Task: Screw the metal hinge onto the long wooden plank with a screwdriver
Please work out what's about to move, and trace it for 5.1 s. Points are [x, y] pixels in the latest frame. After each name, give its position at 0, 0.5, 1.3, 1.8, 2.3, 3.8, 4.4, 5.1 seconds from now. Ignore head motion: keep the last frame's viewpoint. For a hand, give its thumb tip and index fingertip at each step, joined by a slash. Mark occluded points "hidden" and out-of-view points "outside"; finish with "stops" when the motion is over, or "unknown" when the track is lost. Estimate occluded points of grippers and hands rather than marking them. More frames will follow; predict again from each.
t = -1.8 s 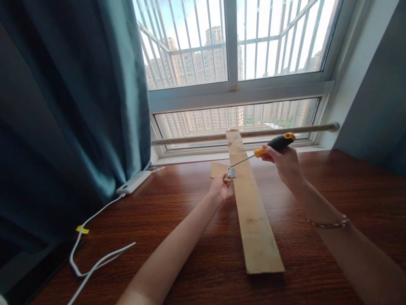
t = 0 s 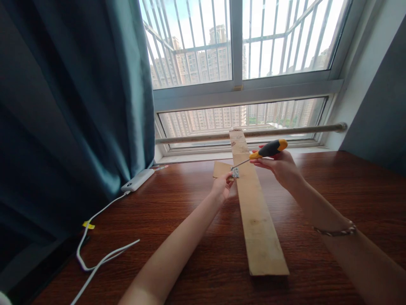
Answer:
right hand: [255, 158]/[259, 149] [256, 158]/[260, 146] [254, 159]/[258, 149] [259, 153]/[262, 156] [255, 156]/[259, 159] [256, 158]/[259, 161] [252, 162]/[255, 159] [253, 161]/[258, 153]

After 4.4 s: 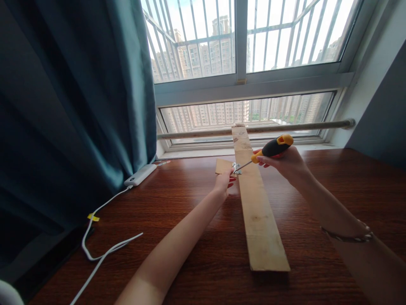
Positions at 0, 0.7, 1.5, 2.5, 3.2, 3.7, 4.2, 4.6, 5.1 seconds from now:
right hand: [255, 157]/[258, 155] [257, 157]/[262, 149] [254, 153]/[262, 149] [257, 159]/[264, 147] [260, 155]/[261, 148] [260, 152]/[265, 142] [259, 151]/[268, 137] [262, 149]/[274, 135] [263, 151]/[272, 134]

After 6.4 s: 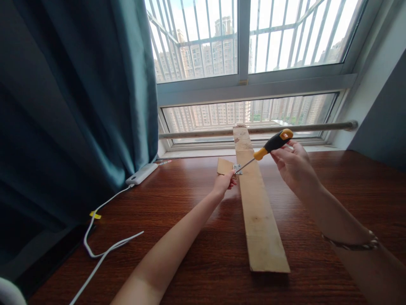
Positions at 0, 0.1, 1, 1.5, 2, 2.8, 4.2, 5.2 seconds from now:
black and yellow screwdriver: [265, 150] [268, 154] [263, 150] [267, 146] [273, 144] [285, 187] stops
left hand: [235, 170]/[236, 177] [235, 170]/[236, 177] [235, 171]/[235, 170] [235, 171]/[233, 167] [235, 170]/[233, 166] [235, 170]/[231, 166] [235, 170]/[233, 168] [235, 169]/[234, 168]
right hand: [270, 146]/[281, 140] [269, 145]/[277, 143] [266, 149]/[278, 133] [271, 147]/[285, 128] [278, 143]/[291, 125] [276, 176]/[278, 175] [235, 171]/[236, 172] [235, 171]/[235, 171]

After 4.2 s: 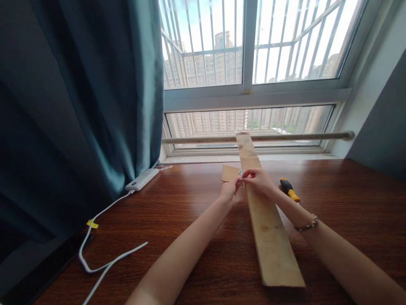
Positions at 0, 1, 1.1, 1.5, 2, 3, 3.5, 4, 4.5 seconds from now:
small square wooden board: [230, 173] [231, 173] [231, 173] [230, 175] [230, 173] [230, 175] [230, 175] [230, 176] [221, 177]
small metal screw: hidden hidden hidden hidden hidden hidden hidden [261, 163] [240, 174]
left hand: [241, 177]/[240, 175] [241, 176]/[241, 175] [241, 177]/[241, 175] [241, 178]/[238, 175] [242, 177]/[240, 174] [240, 178]/[239, 175] [241, 178]/[239, 175] [241, 178]/[239, 177] [228, 177]/[230, 177]
right hand: [242, 179]/[243, 179] [242, 178]/[242, 178] [243, 179]/[242, 178] [248, 170]/[248, 169] [244, 174]/[246, 171] [241, 172]/[241, 170] [243, 167]/[244, 167] [261, 160]/[258, 164] [237, 173]/[243, 176]

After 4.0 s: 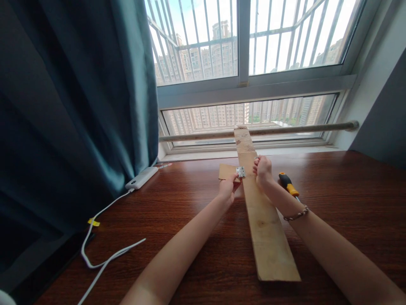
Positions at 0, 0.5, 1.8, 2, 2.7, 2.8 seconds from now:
small square wooden board: [227, 172] [217, 173] [175, 197] [177, 197] [171, 197] [171, 197]
small metal screw: [258, 158] [234, 170] [193, 191] [190, 193] stops
left hand: [238, 174]/[236, 173] [224, 173]/[226, 173] [168, 198]/[164, 200] [179, 199]/[181, 191] [183, 202]/[188, 195] [182, 202]/[188, 195]
right hand: [258, 154]/[255, 159] [232, 169]/[239, 172] [192, 198]/[191, 193] [190, 197]/[188, 194] [183, 193]/[185, 193] [183, 196]/[184, 195]

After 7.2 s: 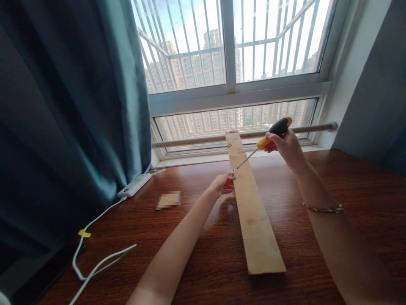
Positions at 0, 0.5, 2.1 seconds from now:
black and yellow screwdriver: [264, 142] [253, 150] hidden
right hand: [266, 134]/[272, 133] [253, 143]/[261, 139] unknown

